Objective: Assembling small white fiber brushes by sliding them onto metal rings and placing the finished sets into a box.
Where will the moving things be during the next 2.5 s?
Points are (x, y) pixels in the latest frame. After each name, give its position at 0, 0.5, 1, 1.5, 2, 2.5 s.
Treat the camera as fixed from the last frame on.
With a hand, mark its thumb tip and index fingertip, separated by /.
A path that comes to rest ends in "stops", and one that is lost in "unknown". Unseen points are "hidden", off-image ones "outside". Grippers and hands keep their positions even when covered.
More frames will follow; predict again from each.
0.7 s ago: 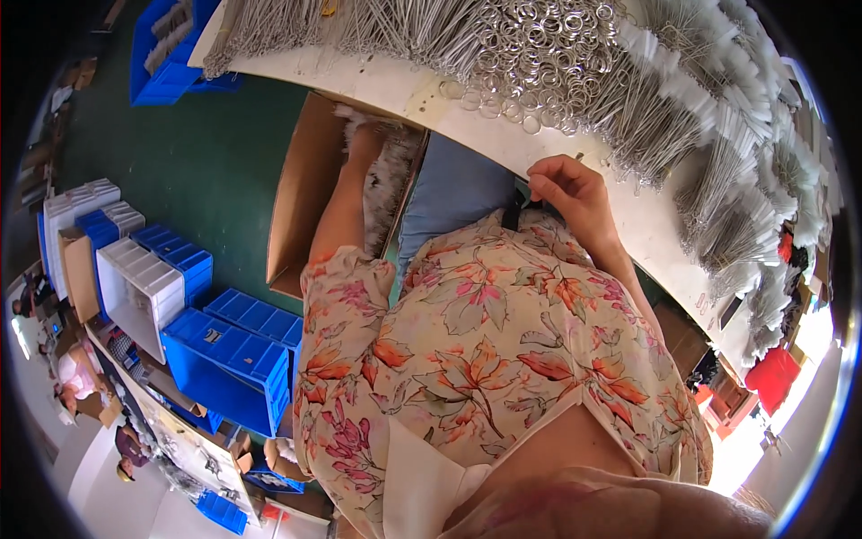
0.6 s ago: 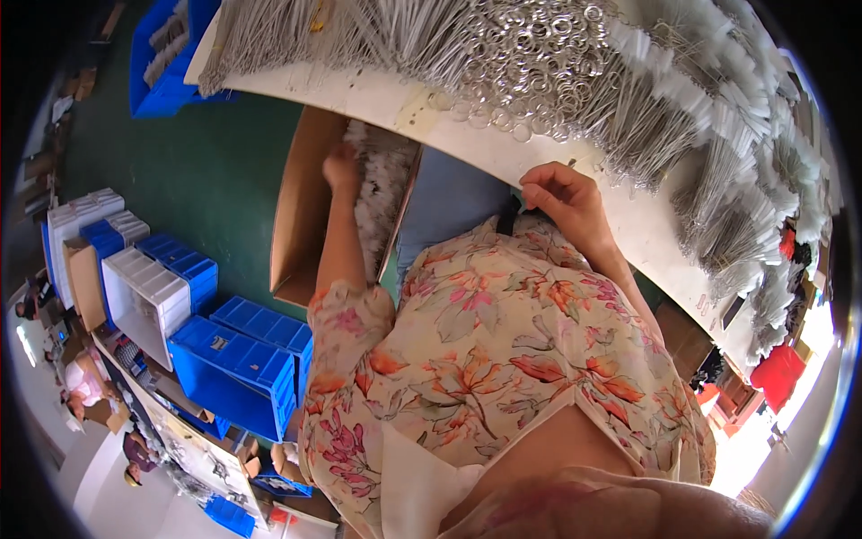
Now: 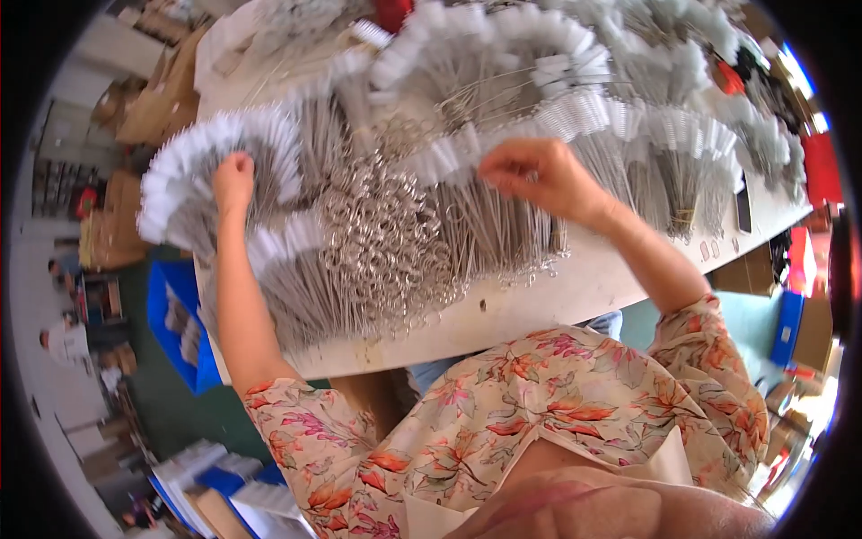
small white brush with wire handle: hidden (258, 161) (197, 122) (332, 91) (241, 87) (343, 216)
white fiber brush with wire handle: hidden (474, 52) outside (641, 47) (623, 8) hidden
left hand: (251, 160)/(248, 157) (268, 166)/(264, 169) (234, 132)/(235, 130) (318, 140)/(311, 143) (267, 116)/(267, 108) (350, 246)/(369, 247)
right hand: (497, 177)/(488, 169) (484, 50)/(487, 48) outside (648, 49)/(651, 53) (633, 7)/(635, 8) (609, 33)/(614, 29)

